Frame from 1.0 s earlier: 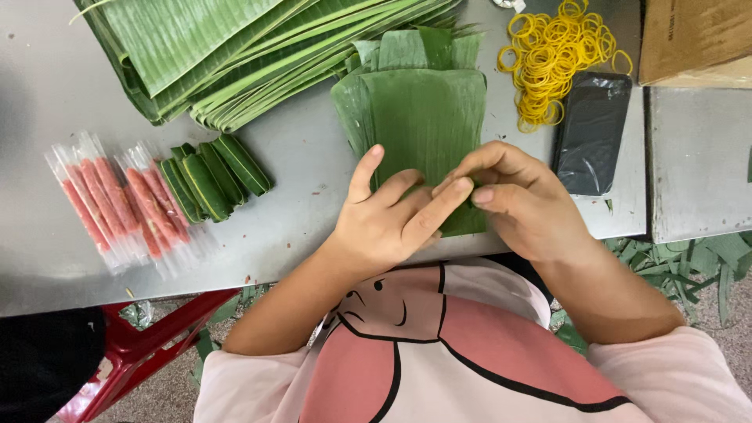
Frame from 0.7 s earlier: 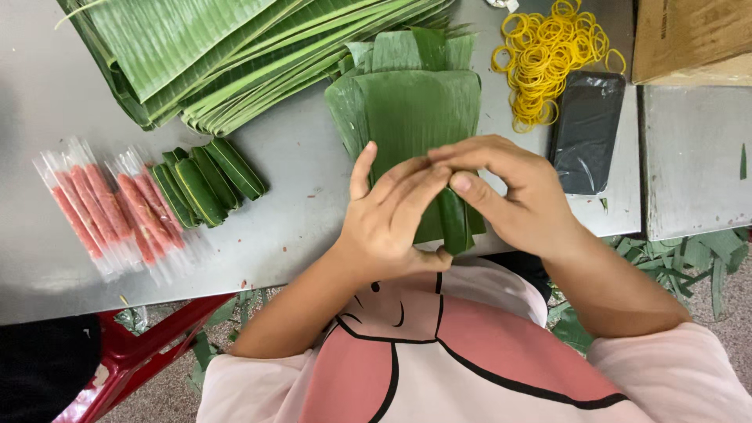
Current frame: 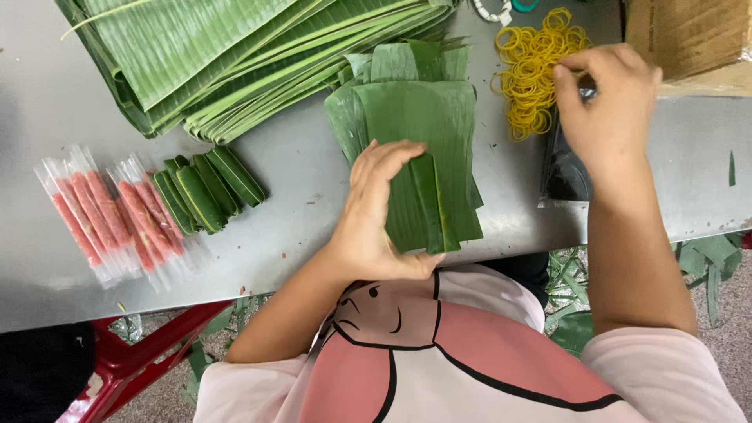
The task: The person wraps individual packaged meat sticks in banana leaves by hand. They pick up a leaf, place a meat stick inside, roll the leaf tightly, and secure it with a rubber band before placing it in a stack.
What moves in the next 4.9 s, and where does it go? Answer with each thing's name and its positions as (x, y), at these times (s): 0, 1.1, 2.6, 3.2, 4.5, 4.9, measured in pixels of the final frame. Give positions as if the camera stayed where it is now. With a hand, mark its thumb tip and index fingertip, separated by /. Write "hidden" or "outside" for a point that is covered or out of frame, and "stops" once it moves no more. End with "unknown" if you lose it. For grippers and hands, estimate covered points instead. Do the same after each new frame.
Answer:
banana leaf wrapped roll: (432, 202) (403, 202) (400, 237) (402, 219) hidden (215, 178)
yellow rubber band: hidden (409, 211) (440, 178) (426, 225) hidden hidden
large banana leaf sheet: (188, 38) (188, 38) (188, 38) (188, 38) (188, 38) (281, 56)
left hand: (435, 252)/(414, 150) (394, 267)/(402, 151) (421, 249)/(360, 233) (431, 269)/(396, 166) (211, 131)/(249, 106) (235, 50)/(259, 34)
right hand: (567, 81)/(567, 77) (437, 174)/(436, 173) (475, 198)/(429, 151) (424, 232)/(395, 191) (274, 21)/(271, 5) (514, 104)/(501, 93)

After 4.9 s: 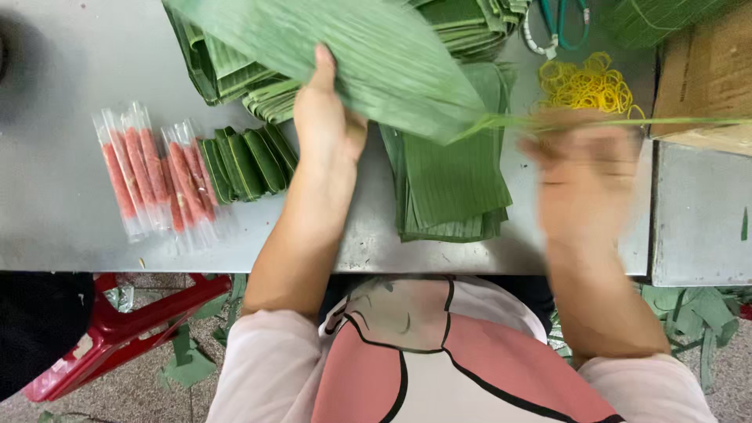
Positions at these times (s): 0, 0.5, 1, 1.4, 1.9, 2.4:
large banana leaf sheet: (353, 56) (424, 107) (406, 121) (504, 122) (488, 212) (487, 227)
left hand: (310, 45)/(330, 35) (400, 113)/(401, 97) (328, 77)/(337, 65) (483, 170)/(493, 158) (452, 145)/(485, 156) (485, 234)/(481, 221)
right hand: (568, 131)/(557, 119) (666, 146)/(669, 111) (603, 154)/(592, 146) (515, 153)/(522, 129) (517, 205)/(498, 185) (508, 183)/(536, 176)

